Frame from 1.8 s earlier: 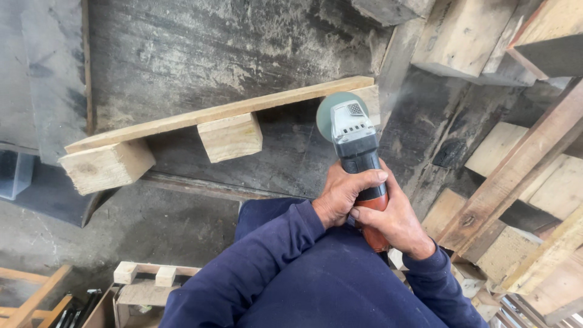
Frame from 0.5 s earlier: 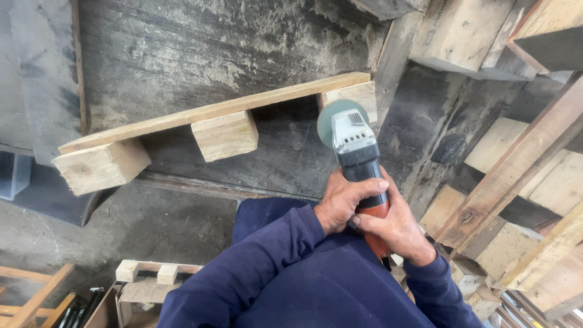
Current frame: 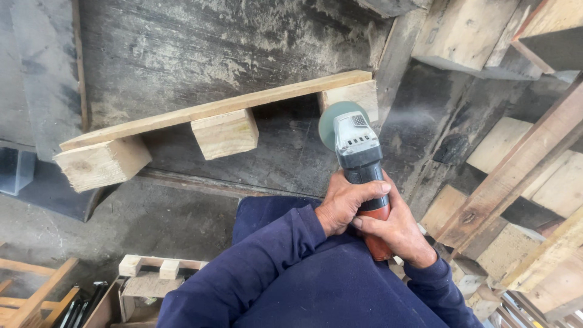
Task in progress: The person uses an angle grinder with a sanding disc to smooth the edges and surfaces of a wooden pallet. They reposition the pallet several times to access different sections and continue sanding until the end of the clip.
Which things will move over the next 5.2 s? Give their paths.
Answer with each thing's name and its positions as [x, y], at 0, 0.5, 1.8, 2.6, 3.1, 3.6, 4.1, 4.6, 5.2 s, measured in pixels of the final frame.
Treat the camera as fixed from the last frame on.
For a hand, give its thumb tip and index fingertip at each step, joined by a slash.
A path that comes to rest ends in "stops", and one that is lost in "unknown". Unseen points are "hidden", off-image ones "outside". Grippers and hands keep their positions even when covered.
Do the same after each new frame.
orange and black angle grinder: [363, 173] [375, 194] [410, 166] [421, 169] [383, 155] [405, 145] [414, 146] [389, 170] [397, 159]
left hand: [383, 187]/[376, 173] [397, 207]/[392, 196] [429, 181]/[426, 172] [441, 185]/[438, 172] [402, 166]/[395, 152] [426, 158]/[420, 150] [438, 158]/[432, 155] [413, 178]/[408, 172] [417, 170]/[413, 169]
right hand: [356, 221]/[373, 168] [367, 239]/[386, 187] [395, 208]/[418, 161] [404, 214]/[431, 164] [375, 203]/[397, 148] [394, 193]/[417, 142] [401, 193]/[415, 156] [382, 215]/[397, 164] [389, 205]/[397, 166]

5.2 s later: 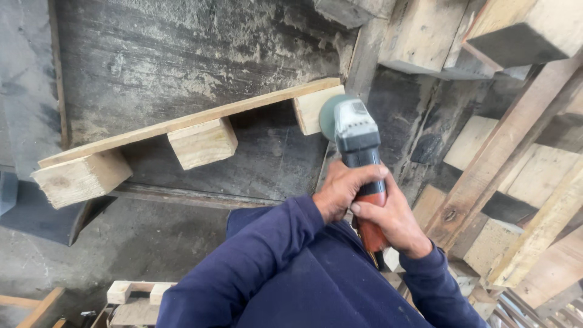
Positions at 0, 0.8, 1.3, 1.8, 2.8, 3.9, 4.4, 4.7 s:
orange and black angle grinder: [362, 164] [371, 163] [362, 170] [310, 197] [257, 196] [235, 178] [233, 176] [246, 173]
left hand: [379, 173]/[377, 174] [388, 175]/[383, 176] [381, 180]/[380, 176] [324, 214]/[328, 198] [266, 211]/[273, 197] [242, 188]/[255, 180] [243, 185]/[254, 176] [256, 177]/[266, 173]
right hand: [355, 207]/[364, 171] [364, 208]/[374, 176] [357, 215]/[367, 178] [306, 246]/[323, 183] [250, 242]/[276, 185] [233, 227]/[260, 170] [229, 228]/[256, 172] [234, 219]/[259, 174]

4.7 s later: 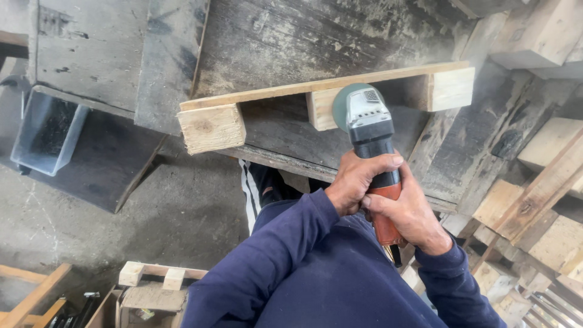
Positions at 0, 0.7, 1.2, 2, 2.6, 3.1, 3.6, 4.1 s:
orange and black angle grinder: [374, 154] [378, 151] [376, 152] [356, 162] [358, 161] [371, 164] [372, 155] [376, 162]
left hand: [395, 157]/[394, 156] [395, 157]/[392, 156] [398, 158]/[396, 155] [377, 167]/[376, 163] [379, 164]/[377, 161] [391, 167]/[385, 165] [392, 163]/[385, 160] [399, 160]/[392, 160]
right hand: [365, 198]/[378, 157] [366, 196]/[378, 155] [369, 199]/[383, 158] [352, 209]/[368, 155] [353, 208]/[367, 163] [361, 203]/[372, 171] [363, 200]/[374, 168] [366, 199]/[376, 167]

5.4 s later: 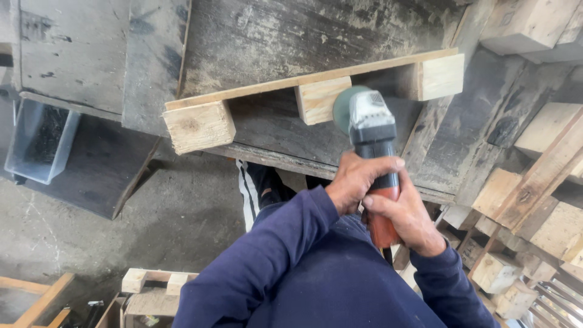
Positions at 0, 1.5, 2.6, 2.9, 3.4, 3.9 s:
orange and black angle grinder: [375, 157] [370, 175] [351, 170] [349, 170] [351, 184] [356, 179]
left hand: [396, 165]/[391, 167] [389, 187]/[385, 177] [371, 175]/[367, 170] [369, 177]/[367, 171] [372, 190]/[368, 182] [376, 188]/[374, 180]
right hand: [368, 200]/[377, 169] [362, 220]/[382, 169] [345, 217]/[359, 166] [345, 218]/[355, 166] [350, 231]/[358, 179] [354, 228]/[369, 170]

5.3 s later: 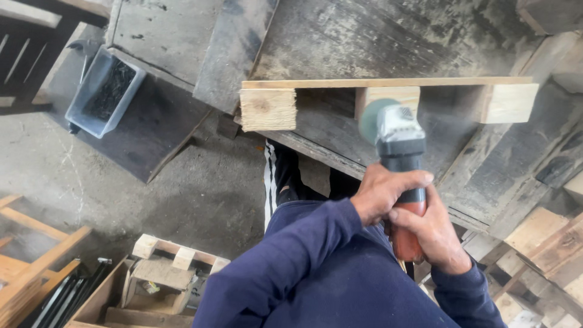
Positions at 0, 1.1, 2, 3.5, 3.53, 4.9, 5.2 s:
orange and black angle grinder: [403, 169] [297, 177] [292, 165] [298, 155] [297, 155] [322, 162] [318, 183]
left hand: [428, 173]/[419, 177] [313, 185]/[317, 173] [307, 168]/[313, 160] [312, 160]/[318, 153] [312, 159]/[318, 152] [339, 168]/[341, 162] [338, 184]/[340, 177]
right hand: [391, 210]/[403, 179] [299, 229]/[307, 165] [296, 216]/[311, 154] [296, 205]/[316, 147] [296, 205]/[316, 146] [314, 208]/[334, 157] [313, 228]/[325, 174]

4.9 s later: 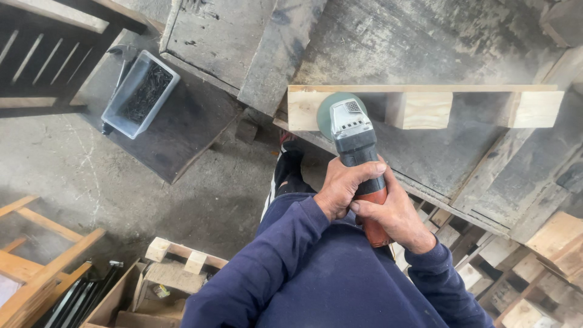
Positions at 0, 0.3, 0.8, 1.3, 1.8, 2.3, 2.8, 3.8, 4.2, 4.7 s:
orange and black angle grinder: [360, 161] [356, 181] [362, 165] [367, 161] [367, 171] [341, 164] [327, 163] [344, 164] [370, 158] [314, 168]
left hand: [378, 167]/[377, 162] [378, 182]/[377, 176] [381, 166]/[381, 161] [388, 169]/[386, 167] [386, 169]/[383, 165] [359, 166]/[361, 162] [343, 166]/[346, 160] [362, 166]/[363, 159] [389, 162]/[391, 157] [330, 169]/[330, 158]
right hand: [354, 205]/[368, 158] [353, 224]/[360, 174] [361, 208]/[368, 167] [365, 208]/[369, 174] [367, 211]/[370, 171] [345, 210]/[350, 162] [333, 211]/[338, 156] [347, 209]/[351, 163] [369, 204]/[375, 161] [332, 215]/[326, 153]

